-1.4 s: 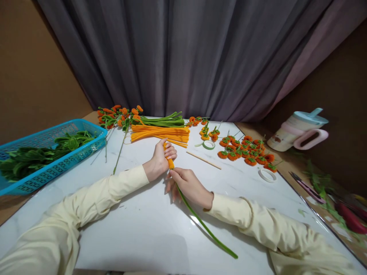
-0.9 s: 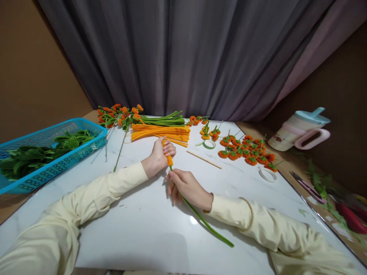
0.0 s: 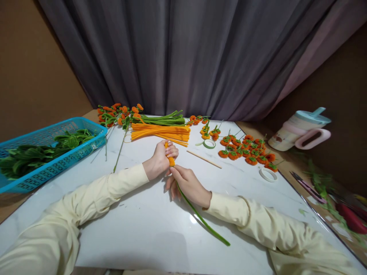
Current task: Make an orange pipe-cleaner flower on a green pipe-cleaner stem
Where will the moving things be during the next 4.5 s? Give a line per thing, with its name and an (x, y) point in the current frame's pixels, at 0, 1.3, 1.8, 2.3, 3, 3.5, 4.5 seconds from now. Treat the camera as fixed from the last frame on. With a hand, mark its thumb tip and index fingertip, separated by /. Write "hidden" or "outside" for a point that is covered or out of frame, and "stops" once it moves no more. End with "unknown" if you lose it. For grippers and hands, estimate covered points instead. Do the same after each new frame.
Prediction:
left hand: (172, 141)/(165, 145) (166, 132)/(168, 146) (165, 131)/(167, 144) (169, 131)/(175, 137) (174, 128)/(179, 139) (178, 136)/(183, 143) (176, 154)/(182, 159)
right hand: (169, 167)/(167, 176) (169, 168)/(168, 179) (169, 170)/(169, 181) (171, 164)/(170, 173) (172, 164)/(170, 172) (174, 163)/(172, 172) (173, 173)/(174, 184)

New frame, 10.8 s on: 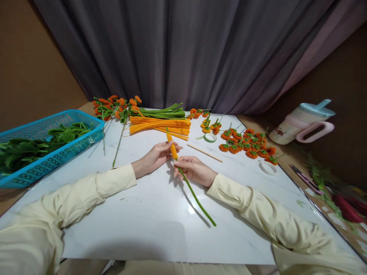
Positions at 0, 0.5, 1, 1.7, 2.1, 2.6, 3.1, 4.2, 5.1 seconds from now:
green pipe-cleaner stem with orange coil: (175, 157) (176, 156) (175, 156) (175, 157) (175, 156) (174, 157) (174, 156) (182, 152) (184, 159)
left hand: (173, 143)/(177, 144) (169, 139)/(178, 141) (174, 140)/(176, 144) (175, 145)/(177, 145) (175, 144)/(177, 143) (175, 145)/(176, 143) (167, 137)/(175, 139) (159, 133)/(171, 139) (188, 159)/(189, 172)

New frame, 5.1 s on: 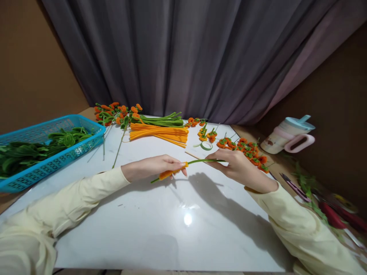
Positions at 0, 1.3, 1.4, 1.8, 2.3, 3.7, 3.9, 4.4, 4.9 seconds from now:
green pipe-cleaner stem with orange coil: (182, 166) (174, 164) (177, 165) (179, 174) (182, 178) (179, 172) (177, 170) (176, 168) (175, 166)
left hand: (187, 165)/(187, 178) (178, 158)/(175, 162) (180, 161)/(178, 165) (185, 167)/(187, 180) (190, 172)/(188, 184) (183, 168)/(182, 176) (181, 166)/(180, 171) (180, 163)/(177, 170) (180, 163)/(176, 170)
right hand: (207, 163)/(203, 163) (204, 165)/(193, 155) (202, 163)/(195, 152) (203, 167)/(196, 171) (199, 174)/(193, 178) (205, 174)/(197, 174) (206, 183)/(196, 185) (182, 201)/(182, 197) (175, 209)/(171, 203)

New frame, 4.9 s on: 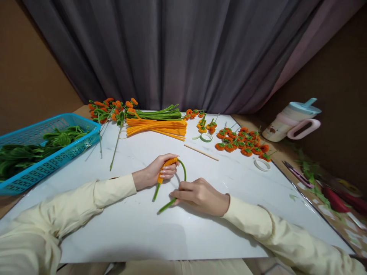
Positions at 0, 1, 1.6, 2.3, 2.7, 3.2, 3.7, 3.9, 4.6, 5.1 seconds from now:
green pipe-cleaner stem with orange coil: (173, 160) (163, 152) (158, 148) (160, 148) (160, 149) (161, 151) (161, 152) (162, 153) (162, 153) (169, 157)
left hand: (178, 156)/(174, 164) (165, 148)/(160, 155) (162, 144)/(157, 150) (163, 145)/(156, 152) (164, 145)/(156, 153) (164, 148)/(159, 154) (165, 149)/(159, 154) (165, 149)/(161, 153) (165, 149)/(164, 154) (184, 167)/(177, 175)
right hand: (175, 202)/(171, 197) (170, 184)/(174, 187) (169, 177)/(175, 181) (169, 181)/(174, 186) (168, 180)/(172, 186) (169, 179)/(173, 184) (170, 184)/(174, 188) (169, 185)/(171, 189) (167, 184)/(171, 188) (189, 178)/(190, 179)

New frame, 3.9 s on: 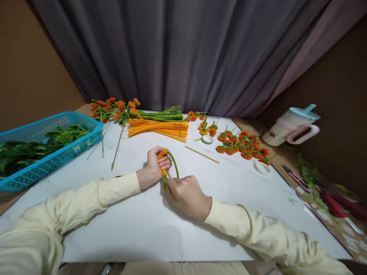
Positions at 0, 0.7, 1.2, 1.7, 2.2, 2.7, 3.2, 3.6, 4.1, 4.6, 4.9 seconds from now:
green pipe-cleaner stem with orange coil: (163, 154) (164, 153) (170, 158) (173, 155) (174, 153) (176, 150) (176, 151) (176, 150) (181, 149) stops
left hand: (167, 149)/(163, 154) (167, 149)/(166, 155) (185, 169)/(178, 176) (183, 173)/(182, 174) (183, 171)/(182, 171) (181, 168)/(181, 169) (182, 170)/(183, 171) (182, 168)/(183, 168) (181, 158)/(183, 167) (183, 157)/(179, 166) (185, 158)/(181, 167)
right hand: (170, 186)/(172, 190) (168, 184)/(171, 189) (190, 179)/(191, 180) (191, 178)/(192, 180) (192, 177)/(190, 180) (193, 176)/(191, 179) (192, 176)/(189, 179) (193, 176)/(190, 180) (193, 177)/(190, 181) stops

